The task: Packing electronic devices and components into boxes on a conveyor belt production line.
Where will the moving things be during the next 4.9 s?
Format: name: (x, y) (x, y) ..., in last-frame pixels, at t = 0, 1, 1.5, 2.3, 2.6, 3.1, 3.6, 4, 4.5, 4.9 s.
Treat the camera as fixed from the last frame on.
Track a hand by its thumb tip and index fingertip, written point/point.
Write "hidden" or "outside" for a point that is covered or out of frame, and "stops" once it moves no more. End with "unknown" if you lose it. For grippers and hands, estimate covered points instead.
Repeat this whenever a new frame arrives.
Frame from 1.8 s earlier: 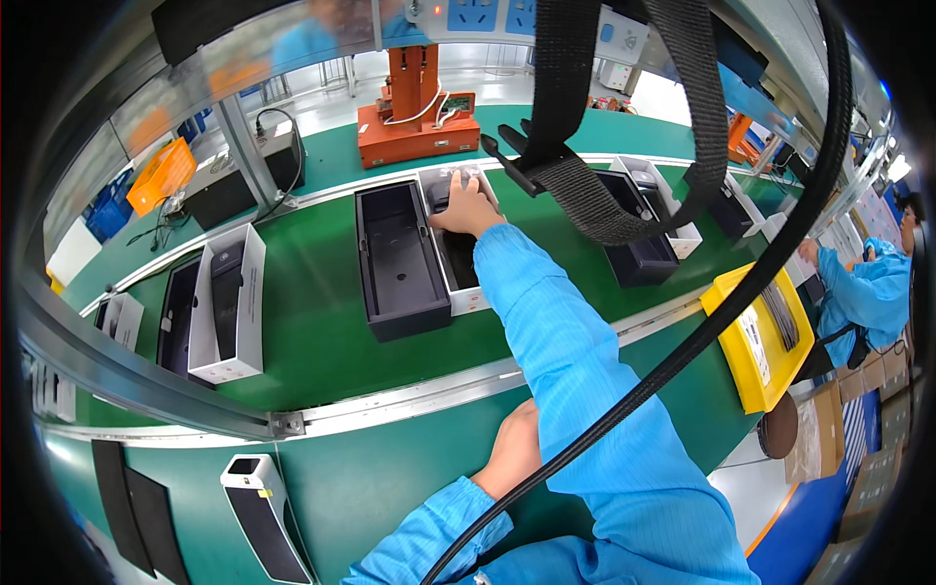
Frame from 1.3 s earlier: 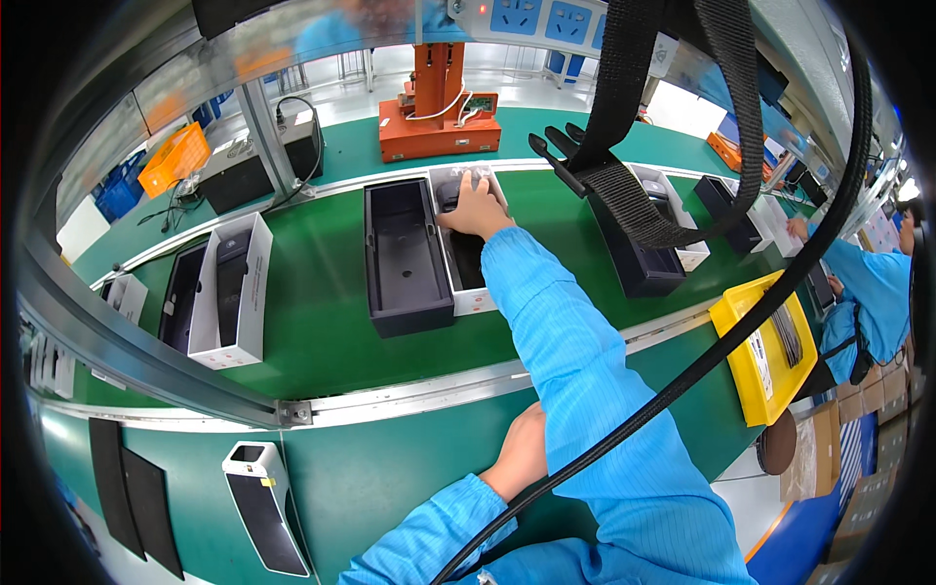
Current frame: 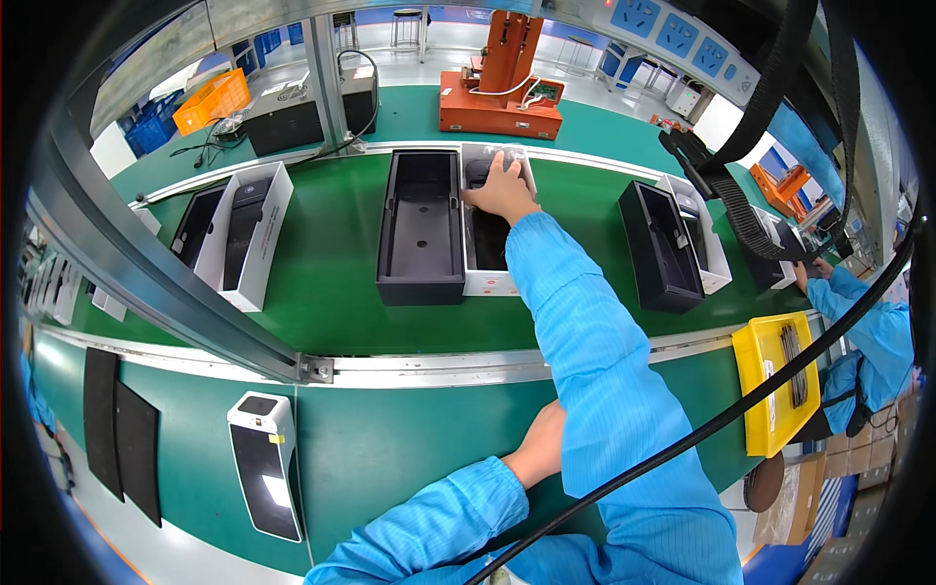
left hand: (602, 428)/(598, 398) (577, 359)/(578, 335) (554, 355)/(583, 337) (577, 358)/(587, 339) (576, 357)/(586, 340) (581, 360)/(588, 339) (627, 366)/(617, 335) (618, 364)/(609, 335) (642, 366)/(635, 339) (630, 362)/(628, 339)
right hand: (461, 194)/(506, 150) (584, 323)/(578, 298) (565, 344)/(555, 326) (569, 342)/(551, 339) (566, 344)/(552, 340) (568, 348)/(555, 346) (709, 200)/(718, 191) (649, 198)/(672, 179) (672, 201)/(688, 181) (648, 201)/(675, 178)

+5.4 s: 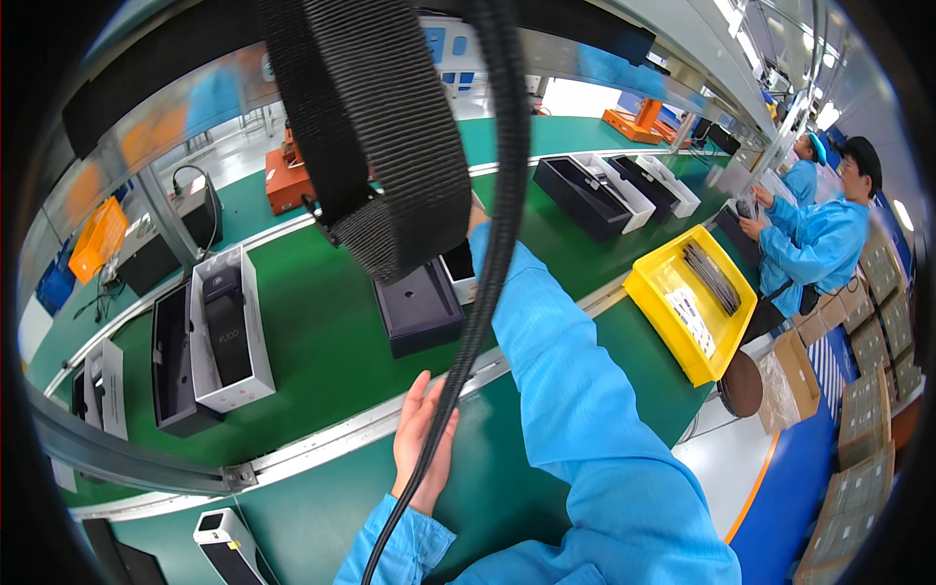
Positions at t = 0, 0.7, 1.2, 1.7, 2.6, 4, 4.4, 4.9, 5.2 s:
left hand: (427, 397)/(423, 371) (494, 401)/(503, 385) (505, 393)/(515, 384) (509, 389)/(519, 379) (513, 387)/(522, 378) (554, 384)/(558, 358) (579, 392)/(583, 387) (641, 443)/(627, 431) (685, 480)/(666, 476)
right hand: (428, 216)/(449, 175) (428, 230)/(440, 184) (424, 235)/(442, 192) (418, 237)/(437, 192) (404, 242)/(425, 194) (399, 234)/(420, 191) (525, 259)/(526, 273) (498, 287)/(508, 298) (489, 289)/(499, 296)

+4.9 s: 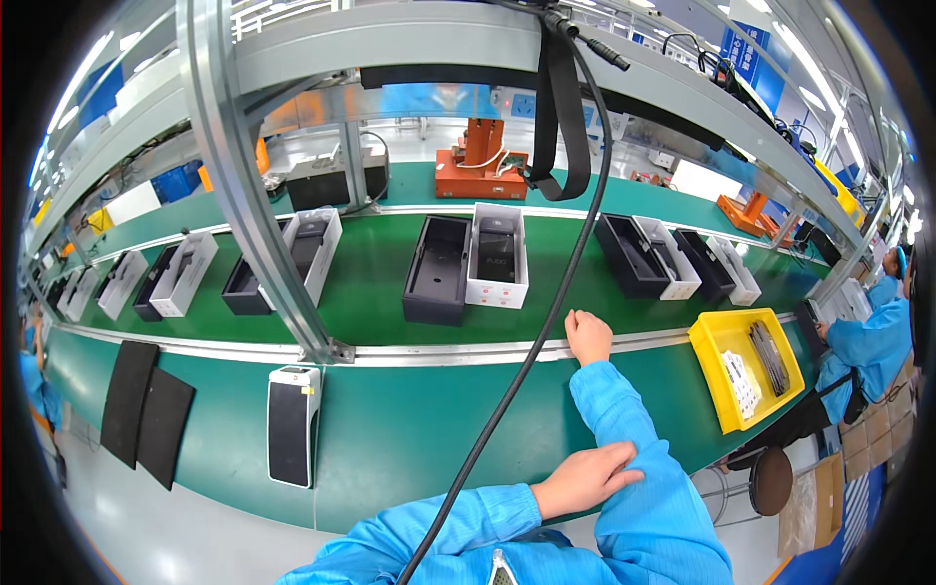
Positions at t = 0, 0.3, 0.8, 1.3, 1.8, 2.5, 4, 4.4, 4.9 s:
left hand: (633, 475)/(626, 459) (652, 520)/(638, 509) (657, 488)/(655, 486) (686, 453)/(673, 448) (692, 455)/(680, 450) (676, 480)/(667, 471) (498, 323)/(507, 321) (516, 348)/(521, 346) (494, 330)/(502, 324)
right hand: (572, 309)/(578, 323) (565, 311)/(572, 320) (639, 269)/(640, 280) (614, 302)/(620, 310) (639, 291)/(640, 301) (630, 270)/(623, 285) outside/(457, 578) (382, 528)/(428, 505) (391, 570)/(407, 556)

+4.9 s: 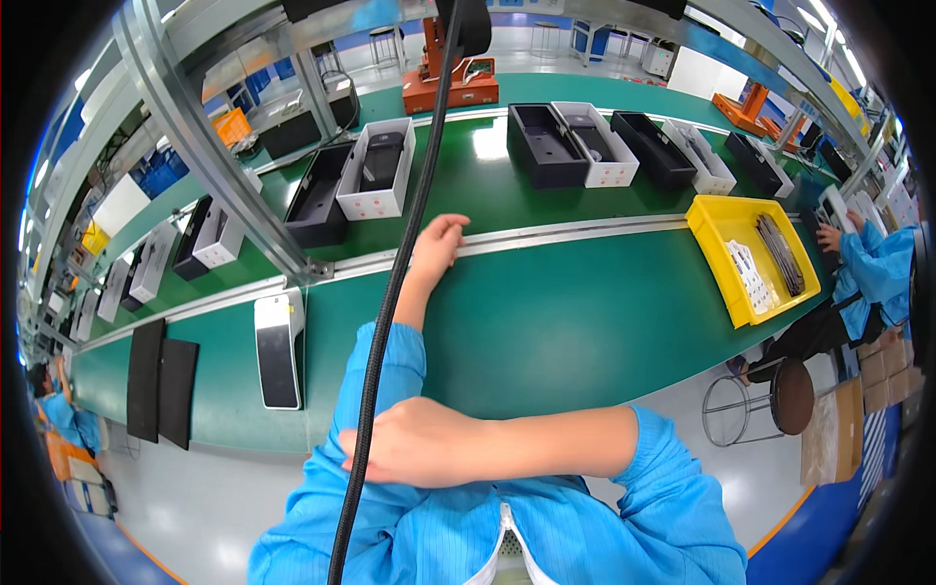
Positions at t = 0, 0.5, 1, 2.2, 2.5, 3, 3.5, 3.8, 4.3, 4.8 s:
left hand: (460, 225)/(468, 218) (424, 210)/(429, 199) (476, 245)/(482, 241) (462, 227)/(469, 226) (469, 232)/(476, 234) (470, 234)/(479, 233) (474, 232)/(482, 234) (477, 231)/(485, 234) (481, 232)/(488, 234) (487, 237)/(498, 237)
right hand: (354, 461)/(371, 445) (373, 486)/(397, 474) (334, 433)/(359, 415) (536, 122)/(535, 113) (552, 118)/(571, 106) (535, 136)/(554, 103) (531, 136)/(550, 97) (531, 134)/(551, 99) (523, 133)/(544, 100) (515, 134)/(540, 102)

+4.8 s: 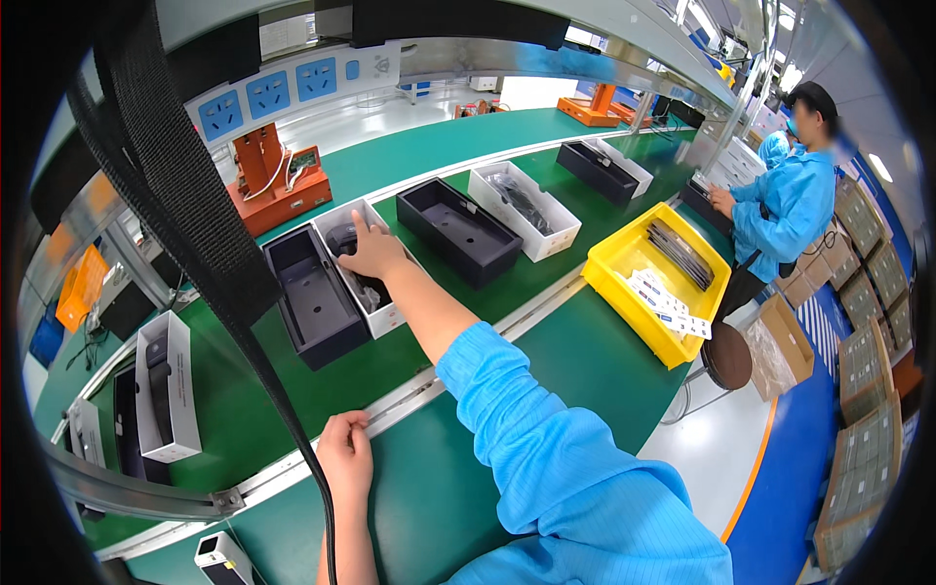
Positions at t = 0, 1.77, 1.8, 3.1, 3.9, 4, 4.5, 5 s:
left hand: (353, 422)/(363, 416) (389, 420)/(398, 409) (388, 421)/(398, 410) (373, 417)/(382, 409) (385, 412)/(393, 399) (389, 411)/(396, 398) (402, 396)/(410, 386) (406, 397)/(412, 389)
right hand: (342, 261)/(360, 206) (323, 270)/(336, 215) (322, 271)/(336, 217) (392, 368)/(371, 348) (396, 353)/(385, 341) (400, 348)/(389, 341) (421, 336)/(404, 311) (418, 335)/(407, 313)

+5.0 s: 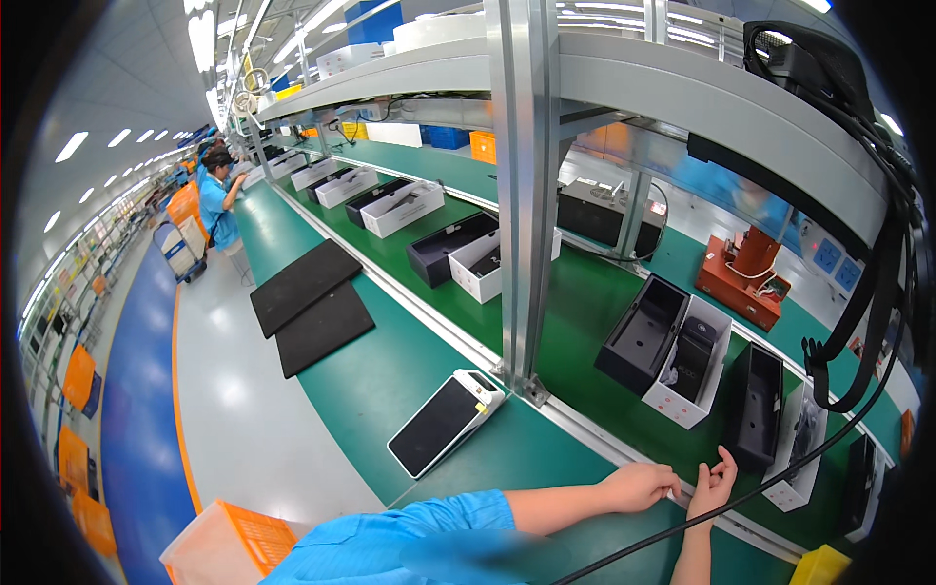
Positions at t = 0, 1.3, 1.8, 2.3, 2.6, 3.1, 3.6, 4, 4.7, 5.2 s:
left hand: (664, 487)/(672, 488) outside (636, 472)/(663, 461) (678, 501)/(686, 490) (684, 515)/(691, 512) (692, 515)/(697, 513) (798, 423)/(805, 401) (808, 400)/(793, 388) (800, 379)/(781, 371) (803, 342)/(789, 357)
right hand: (707, 467)/(721, 448) (722, 462)/(704, 461) (726, 465)/(708, 463) (738, 473)/(718, 471) (743, 475)/(724, 474) (751, 480)/(734, 478) (760, 478)/(743, 474) (759, 481)/(743, 476) (760, 479)/(749, 474) (800, 415)/(795, 411)

